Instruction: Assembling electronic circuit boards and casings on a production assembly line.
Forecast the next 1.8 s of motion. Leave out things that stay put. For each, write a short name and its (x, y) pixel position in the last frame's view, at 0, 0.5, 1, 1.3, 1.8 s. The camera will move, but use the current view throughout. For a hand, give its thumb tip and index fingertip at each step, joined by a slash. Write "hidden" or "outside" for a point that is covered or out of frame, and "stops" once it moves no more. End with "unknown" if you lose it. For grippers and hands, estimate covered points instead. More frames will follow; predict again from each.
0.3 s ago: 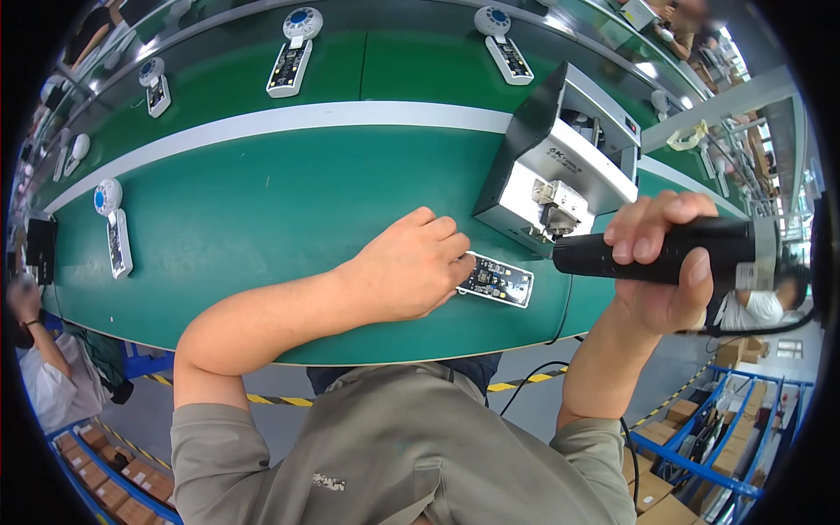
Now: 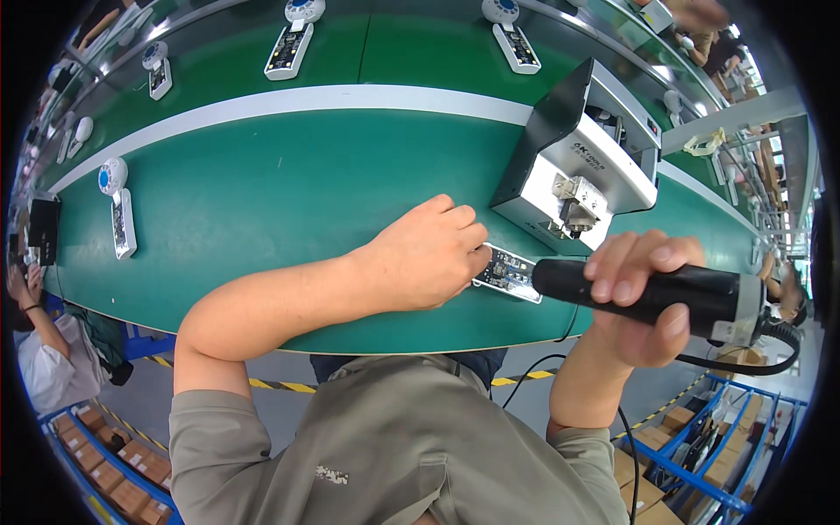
black electric screwdriver: (650, 294) (625, 292) (678, 291) (696, 260) (673, 298)
right hand: (677, 314)/(670, 249) (628, 320)/(617, 256) (718, 318)/(712, 259) (720, 280)/(717, 228) (701, 318)/(696, 248)

